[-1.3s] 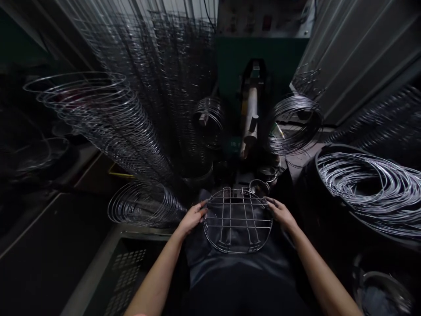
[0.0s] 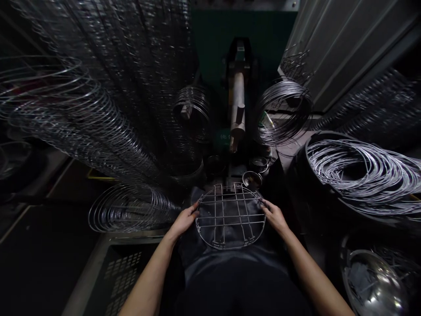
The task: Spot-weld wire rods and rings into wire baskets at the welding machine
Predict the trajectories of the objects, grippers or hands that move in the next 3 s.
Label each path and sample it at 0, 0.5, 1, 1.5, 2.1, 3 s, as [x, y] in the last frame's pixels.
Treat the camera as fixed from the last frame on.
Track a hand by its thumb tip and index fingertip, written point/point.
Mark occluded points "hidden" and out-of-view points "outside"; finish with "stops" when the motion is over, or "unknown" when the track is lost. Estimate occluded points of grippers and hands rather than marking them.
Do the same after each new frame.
large wire ring: hidden hidden hidden [146, 212] [228, 212] [229, 216]
left hand: [199, 212]/[201, 202] [198, 236]/[199, 206] [203, 244]/[197, 209] [151, 202]/[150, 189] [187, 195]/[196, 190] [199, 203]/[199, 193]
right hand: [259, 204]/[256, 199] [259, 211]/[256, 202] [259, 215]/[256, 204] [269, 208]/[265, 200] [269, 194]/[264, 186] [263, 205]/[258, 197]

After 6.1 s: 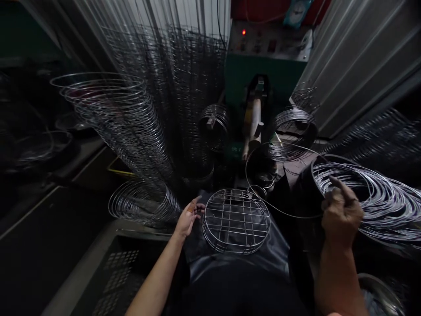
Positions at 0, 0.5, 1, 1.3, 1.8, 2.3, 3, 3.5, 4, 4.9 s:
round wire basket: [236, 221] [236, 219] [237, 221] [236, 221] [236, 220] [234, 221] [233, 222] [235, 221] [232, 228] [237, 189]
large wire ring: [291, 181] [236, 216] [237, 218] [236, 217] [237, 218] [235, 219] [235, 221] hidden hidden hidden
left hand: [196, 200]/[202, 198] [203, 201]/[205, 199] [213, 205]/[214, 200] [215, 206]/[217, 200] [215, 207]/[216, 203] [209, 214]/[210, 206] [207, 233]/[206, 206] [247, 197]/[249, 193] [245, 205]/[245, 196] [237, 196]/[240, 171]
right hand: [333, 187]/[328, 177] [263, 197]/[261, 193] [266, 210]/[263, 205] [265, 210]/[261, 205] [264, 210]/[260, 205] [265, 219]/[263, 211] [268, 222]/[266, 212] [276, 205]/[275, 203] [276, 215]/[273, 214] [245, 195]/[241, 190]

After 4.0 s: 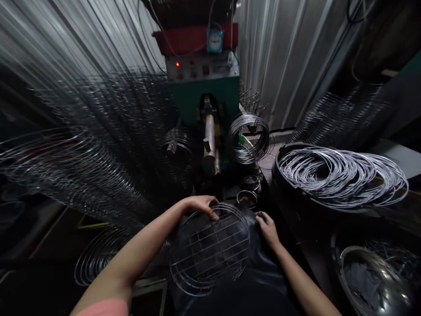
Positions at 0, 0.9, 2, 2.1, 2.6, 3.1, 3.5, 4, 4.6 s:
round wire basket: [210, 249] [209, 205] [212, 192] [211, 193] [213, 190] [211, 181] [208, 180] [208, 191] [215, 196]
left hand: [216, 220]/[219, 209] [211, 212]/[207, 186] unknown
right hand: [256, 217]/[254, 216] [217, 209]/[212, 205] [219, 194]/[216, 194] [220, 194]/[216, 194] [219, 188]/[215, 188] [230, 187]/[230, 188] [247, 203]/[247, 201] [221, 207]/[217, 208] [222, 201]/[215, 200]

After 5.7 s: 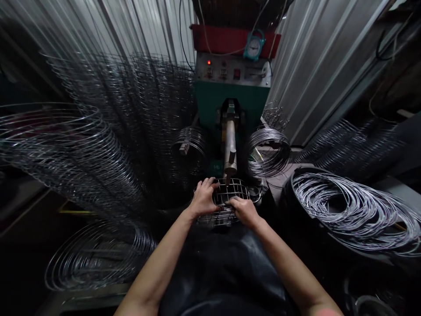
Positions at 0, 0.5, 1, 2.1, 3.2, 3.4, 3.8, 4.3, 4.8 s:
round wire basket: [222, 203] [225, 192] [227, 197] [223, 204] [225, 210] [225, 205] [225, 201] [226, 189] [224, 190]
left hand: [221, 206]/[220, 184] [222, 196]/[218, 175] [222, 199]/[218, 178] [210, 215]/[196, 189] [219, 216]/[217, 191] [220, 210]/[217, 187] [221, 203]/[217, 182] [221, 193]/[215, 174] [221, 190]/[214, 173]
right hand: [233, 206]/[225, 203] [235, 207]/[235, 200] [258, 236]/[254, 233] [243, 242]/[238, 239] [230, 216]/[223, 214] [229, 209]/[224, 209] [229, 202]/[224, 201] [250, 209]/[248, 208] [254, 231]/[253, 230]

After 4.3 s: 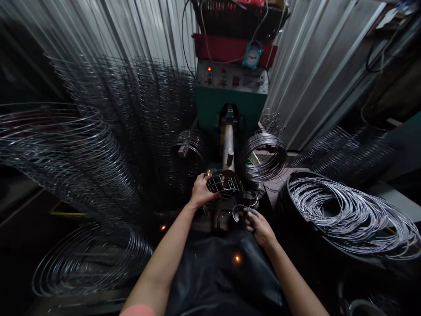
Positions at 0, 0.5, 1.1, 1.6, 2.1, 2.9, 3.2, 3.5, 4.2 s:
round wire basket: [223, 191] [221, 192] [216, 192] [213, 198] [214, 205] [220, 220] [219, 221] [217, 214] [218, 209]
left hand: [218, 195]/[212, 176] [218, 192]/[211, 175] [213, 208]/[193, 184] [207, 208]/[190, 191] [206, 217]/[191, 197] [217, 231]/[218, 200] [214, 229]/[216, 200] [212, 221]/[214, 194] [216, 211]/[217, 187]
right hand: [247, 211]/[245, 210] [251, 233]/[249, 232] [259, 242]/[258, 241] [253, 246]/[253, 244] [256, 242]/[255, 241] [227, 222]/[223, 219] [223, 226]/[220, 225] [225, 221]/[218, 219] [226, 208]/[221, 208]

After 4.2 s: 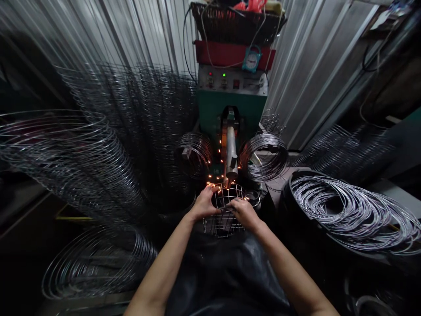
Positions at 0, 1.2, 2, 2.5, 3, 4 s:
round wire basket: [222, 210] hidden [221, 195] [218, 217] [222, 213] [222, 201]
right hand: [230, 209]/[225, 208] [258, 236]/[257, 234] [254, 243]/[252, 236] [226, 218]/[221, 218] [229, 221]/[224, 219] [229, 201]/[228, 194]

